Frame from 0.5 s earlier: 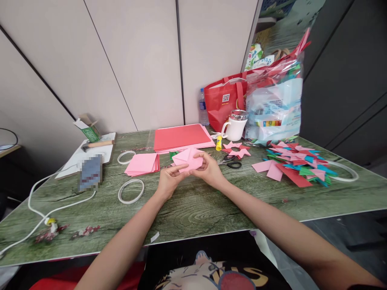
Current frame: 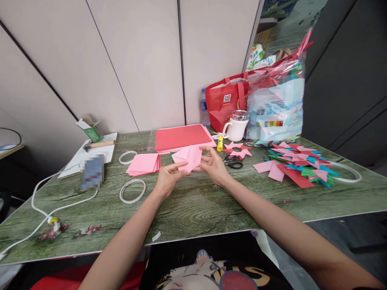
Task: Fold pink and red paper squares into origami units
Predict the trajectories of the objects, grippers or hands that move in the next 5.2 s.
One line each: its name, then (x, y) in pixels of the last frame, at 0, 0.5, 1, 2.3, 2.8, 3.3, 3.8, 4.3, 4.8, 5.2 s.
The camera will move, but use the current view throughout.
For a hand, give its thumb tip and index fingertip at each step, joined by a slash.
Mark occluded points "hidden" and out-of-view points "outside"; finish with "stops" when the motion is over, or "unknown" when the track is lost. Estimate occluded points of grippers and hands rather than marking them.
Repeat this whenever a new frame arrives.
folded pink origami paper: (189, 159) (189, 160) (189, 160) (190, 167) (186, 168) (186, 167) (186, 166) (188, 162) stops
right hand: (198, 165)/(201, 150) (192, 173)/(193, 156) (197, 169)/(192, 159) (197, 167)/(191, 165) (194, 178)/(190, 170) (192, 184)/(190, 175) (191, 184)/(191, 176) (191, 172)/(196, 169) stops

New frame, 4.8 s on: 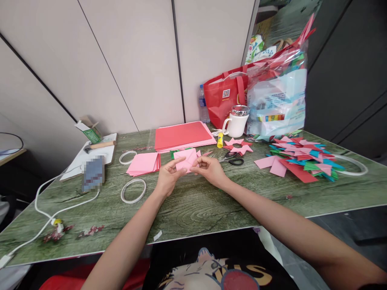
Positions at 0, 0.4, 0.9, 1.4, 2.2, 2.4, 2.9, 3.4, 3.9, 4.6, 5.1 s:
folded pink origami paper: (186, 160) (186, 160) (186, 160) (187, 161) (185, 159) (186, 159) (188, 160) (185, 164) (189, 171) (188, 174) (191, 176)
left hand: (188, 170)/(186, 158) (189, 173)/(186, 157) (189, 171)/(187, 159) (189, 172)/(187, 160) (188, 171)/(186, 157) (187, 171)/(187, 156) (190, 172)/(188, 156) (178, 160)/(175, 152) (185, 164)/(186, 169) (187, 165)/(187, 169) (189, 168)/(189, 164)
right hand: (191, 170)/(194, 168) (191, 170)/(194, 168) (191, 169)/(194, 167) (191, 173)/(193, 166) (193, 167)/(193, 162) (194, 166)/(193, 165) (194, 170)/(193, 164) (195, 168)/(191, 164) (193, 165)/(190, 162) (192, 168)/(188, 158) (194, 162)/(194, 163)

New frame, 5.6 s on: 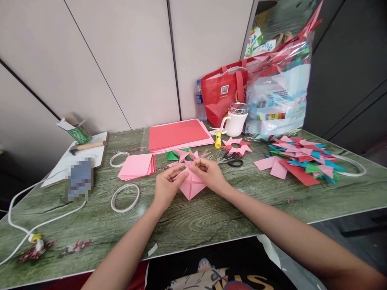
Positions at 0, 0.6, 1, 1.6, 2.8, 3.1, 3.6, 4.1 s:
folded pink origami paper: (191, 183) (189, 178) (193, 179) (194, 185) (194, 188) (193, 185) (193, 184) (186, 176)
left hand: (188, 174)/(186, 165) (186, 172)/(188, 170) (189, 173)/(189, 177) (191, 176)/(191, 179) (191, 179)/(191, 185) (188, 176)/(188, 184) (187, 175)/(186, 184) (186, 174)/(185, 164)

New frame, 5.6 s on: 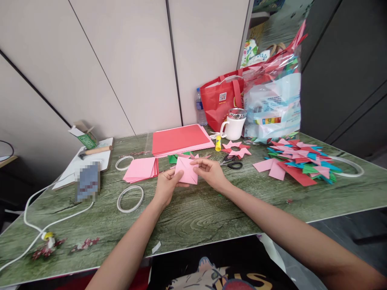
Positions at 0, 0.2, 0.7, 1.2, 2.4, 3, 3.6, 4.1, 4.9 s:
folded pink origami paper: (187, 171) (188, 170) (189, 179) (186, 171) (183, 165) (184, 162) stops
left hand: (185, 172)/(188, 170) (185, 172)/(189, 171) (185, 171)/(186, 168) (182, 172)/(181, 164) (182, 174)/(185, 166) (185, 174)/(184, 170) (185, 174)/(179, 167) (186, 174)/(182, 166) (187, 174)/(183, 169)
right hand: (194, 169)/(191, 165) (195, 167)/(190, 164) (192, 171)/(190, 163) (193, 167)/(191, 167) (189, 175)/(191, 167) (190, 176)/(191, 169) (190, 172)/(195, 164) (189, 176)/(192, 166) (188, 175)/(191, 168)

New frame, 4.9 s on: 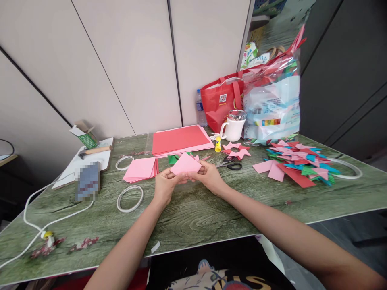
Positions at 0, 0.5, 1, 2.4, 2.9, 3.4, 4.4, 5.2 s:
folded pink origami paper: (186, 164) (186, 164) (186, 167) (186, 174) (184, 179) (185, 176) (188, 171) (185, 172)
left hand: (186, 174)/(183, 169) (186, 174)/(184, 168) (187, 175)/(184, 170) (182, 176)/(183, 173) (183, 177)/(182, 171) (173, 167)/(180, 168) (184, 172)/(185, 171) (187, 175)/(187, 174)
right hand: (188, 175)/(191, 168) (188, 175)/(192, 170) (188, 179)/(188, 169) (189, 179)/(189, 165) (189, 180)/(184, 173) (190, 177)/(187, 174) (189, 176)/(190, 173) (190, 173)/(191, 172)

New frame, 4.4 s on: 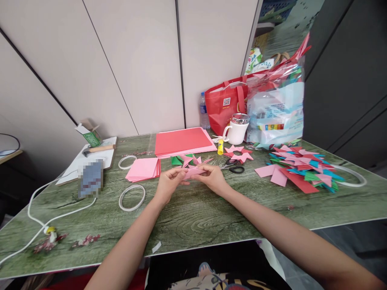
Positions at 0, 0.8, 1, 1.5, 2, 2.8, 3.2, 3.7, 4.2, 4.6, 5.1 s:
left hand: (187, 173)/(188, 172) (190, 176)/(189, 175) (191, 177)/(189, 177) (188, 173)/(189, 175) (188, 172)/(191, 172) (189, 178)/(187, 171) (191, 179)/(187, 175) (189, 176)/(189, 174) (190, 177)/(190, 170) (192, 177)/(192, 177) (192, 177)/(195, 184)

